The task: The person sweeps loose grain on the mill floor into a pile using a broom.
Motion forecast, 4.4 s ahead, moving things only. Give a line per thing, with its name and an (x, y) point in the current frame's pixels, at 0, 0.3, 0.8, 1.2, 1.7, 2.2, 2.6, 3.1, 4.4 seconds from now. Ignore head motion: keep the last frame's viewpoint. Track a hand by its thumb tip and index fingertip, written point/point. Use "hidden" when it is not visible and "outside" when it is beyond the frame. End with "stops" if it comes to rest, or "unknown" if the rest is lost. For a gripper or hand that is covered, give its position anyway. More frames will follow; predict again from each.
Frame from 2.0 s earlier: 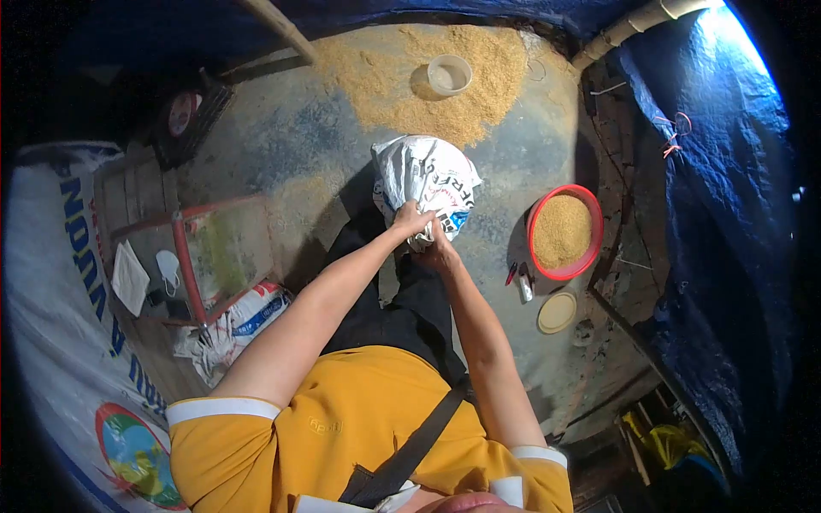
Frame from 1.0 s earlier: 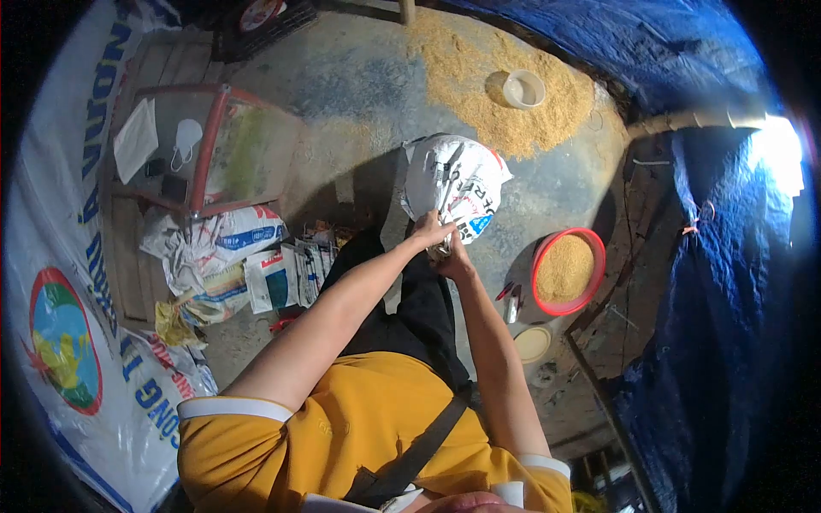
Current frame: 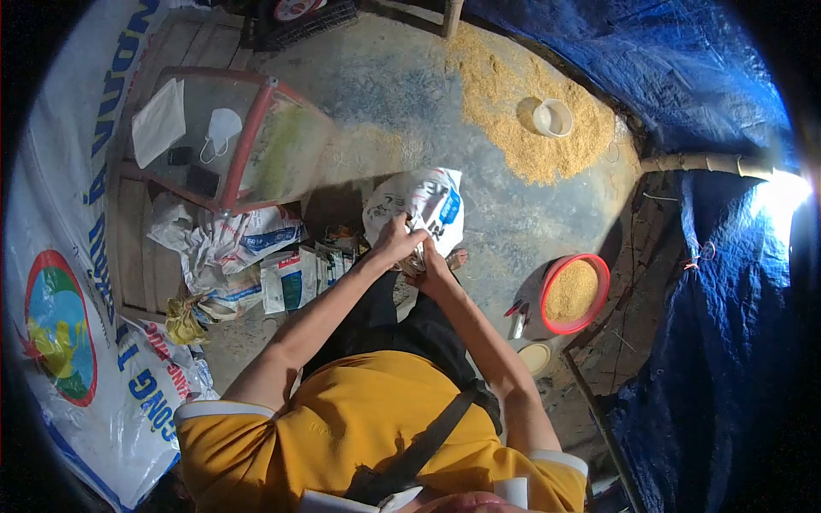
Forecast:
white printed grain sack: (417, 214) (389, 193) (324, 170) (344, 170) (344, 170) (344, 170) (344, 170) hidden hidden
left hand: (424, 232)/(413, 221) (356, 219)/(352, 213) (265, 188)/(248, 186) (324, 199)/(284, 192) (369, 213)/(371, 207) (414, 217)/(413, 216) (464, 205)/(466, 205) (541, 133)/(538, 132) (584, 296)/(579, 291)
right hand: (428, 236)/(406, 247) (363, 217)/(342, 238) (307, 258)/(303, 238) (521, 264)/(517, 269) (541, 283)/(535, 283) (571, 315)/(565, 313) (574, 328)/(570, 325) (597, 309)/(591, 306) (474, 412)/(470, 407)

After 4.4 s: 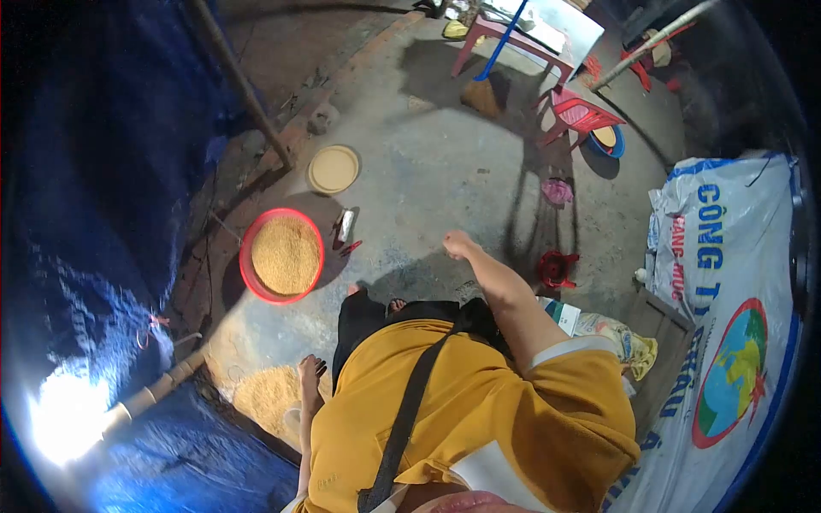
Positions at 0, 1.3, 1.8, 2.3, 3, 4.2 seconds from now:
blue-handled straw broom: (498, 51) (498, 51) (498, 51) (498, 51) (491, 67) (451, 111)
left hand: (311, 356)/(313, 354) (465, 59)/(466, 61) (496, 18)/(497, 21) (504, 4)/(504, 7) (508, 3)/(506, 4) (484, 39)/(491, 39)
right hand: (447, 244)/(448, 247) (516, 124)/(515, 128) (517, 34)/(513, 37) (522, 8)/(520, 12) (527, 2)/outside (516, 23)/(507, 23)

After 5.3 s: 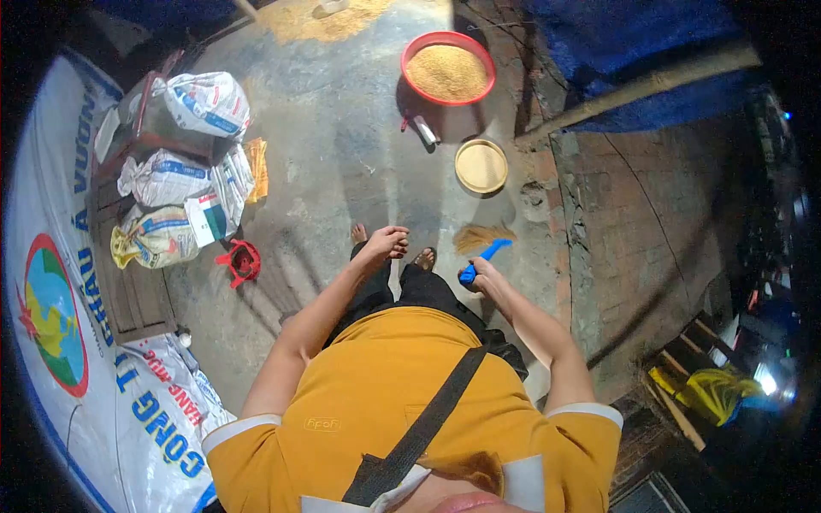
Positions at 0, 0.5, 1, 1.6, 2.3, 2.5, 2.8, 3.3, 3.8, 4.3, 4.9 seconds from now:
blue-handled straw broom: (488, 253) (429, 191) (353, 146) (381, 94) (308, 205) (328, 151) (346, 95) (307, 131) (333, 76) (298, 100) (277, 82)
left hand: (404, 233)/(407, 233) (330, 188)/(336, 186) (292, 179)/(298, 177) (269, 174)/(274, 170) (243, 182)/(246, 178) (238, 191)/(241, 187) (243, 177)/(246, 173) (244, 131)/(248, 130) (247, 97)/(251, 95) (221, 84)/(225, 82) (198, 85)/(202, 85)
right hand: (467, 257)/(464, 263) (395, 161)/(395, 165) (324, 171)/(330, 176) (342, 92)/(347, 95) (264, 165)/(267, 164) (300, 108)/(301, 112) (290, 122)/(292, 125) (281, 79)/(283, 79) (278, 64)/(281, 65) (258, 41)/(260, 40) (221, 47)/(222, 49)

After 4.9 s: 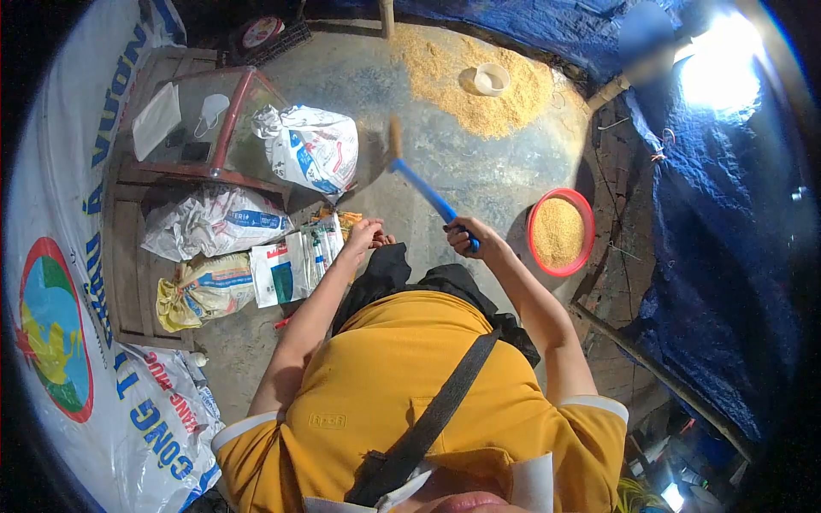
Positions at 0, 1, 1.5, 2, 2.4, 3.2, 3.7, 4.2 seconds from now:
blue-handled straw broom: (421, 187) (404, 122) (400, 96) (448, 56) (421, 50) (350, 7) (444, 12) outside
left hand: (378, 226)/(382, 224) (369, 161)/(373, 160) (397, 122)/(398, 122) (399, 111)/(401, 111) (400, 83)/(404, 83) (368, 10)/(369, 13) (439, 28)/(435, 29) outside
right hand: (452, 221)/(453, 226) (436, 136)/(439, 140) (432, 122)/(438, 123) (460, 96)/(466, 98) (447, 69)/(454, 73) (445, 31)/(440, 36) (497, 82)/(491, 85) (535, 70)/(529, 72)

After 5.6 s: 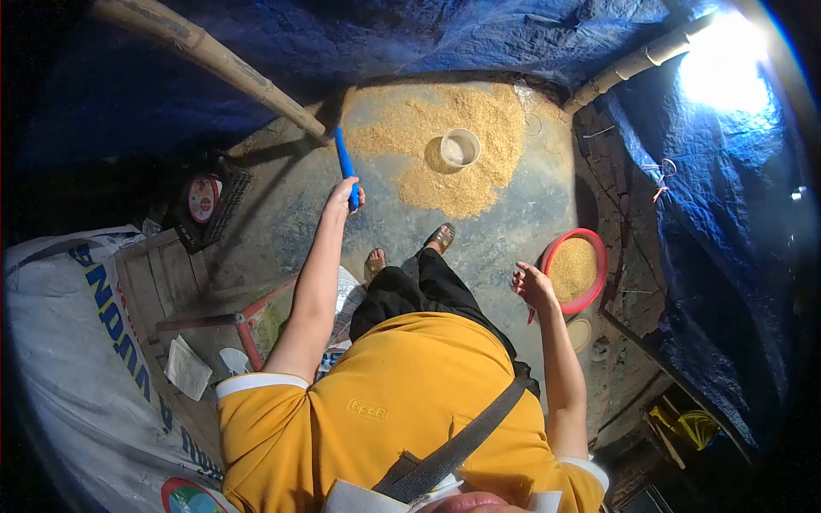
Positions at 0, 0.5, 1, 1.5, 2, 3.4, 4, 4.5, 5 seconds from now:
blue-handled straw broom: (343, 150) (343, 159) (350, 169) (375, 168) (372, 114) (414, 89) (406, 152) (395, 149) (359, 169)
left hand: (358, 177)/(358, 184) (348, 199)/(350, 207) (351, 216)/(352, 223) (365, 208)/(366, 215) (386, 144)/(385, 150) (413, 119)/(410, 123) (372, 194)/(368, 198) (402, 190)/(398, 195) (346, 220)/(343, 226)
right hand: (525, 266)/(519, 265) (526, 256)/(518, 255) (515, 252)/(508, 250) (526, 260)/(518, 258) (535, 266)/(528, 265) (538, 260)/(532, 260) (530, 271)/(525, 271) (518, 279)/(514, 277) (512, 283)/(506, 281)

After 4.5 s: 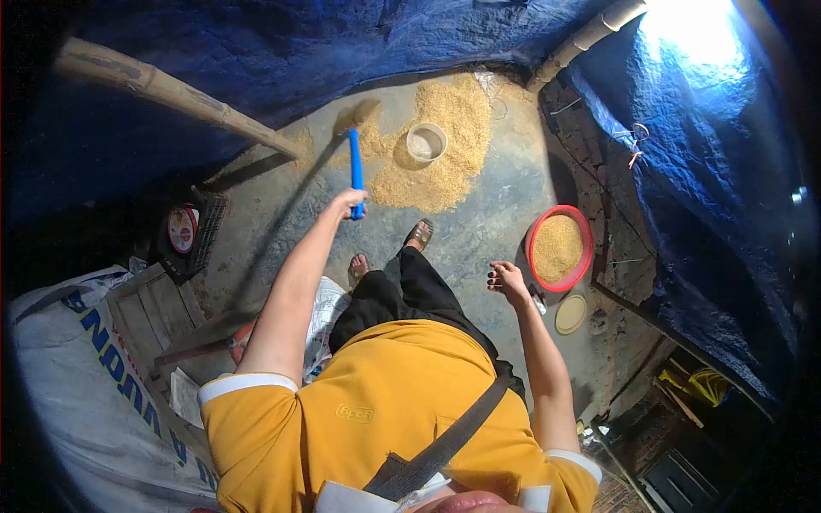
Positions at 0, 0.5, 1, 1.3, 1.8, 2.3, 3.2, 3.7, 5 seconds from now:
blue-handled straw broom: (355, 154) (320, 179) (346, 205) (312, 214) (360, 223) (511, 206) (501, 202) (471, 198) (363, 175)
clear plastic tub: (426, 142) (426, 142) (426, 142) (426, 142) (426, 142) (426, 142) (426, 142) (426, 142) (350, 140)
left hand: (367, 194)/(364, 199) (314, 231)/(312, 238) (336, 253)/(339, 259) (310, 257)/(313, 264) (355, 283)/(353, 289) (476, 262)/(467, 275) (413, 239)/(411, 239) (374, 270)/(372, 268) (366, 274)/(364, 269)
right hand: (497, 266)/(492, 265) (490, 271)/(484, 270) (469, 273)/(464, 271) (459, 285)/(454, 282) (451, 291)/(445, 290) (500, 241)/(492, 244) (495, 260)/(495, 262) (475, 267)/(484, 260) (409, 235)/(408, 227)

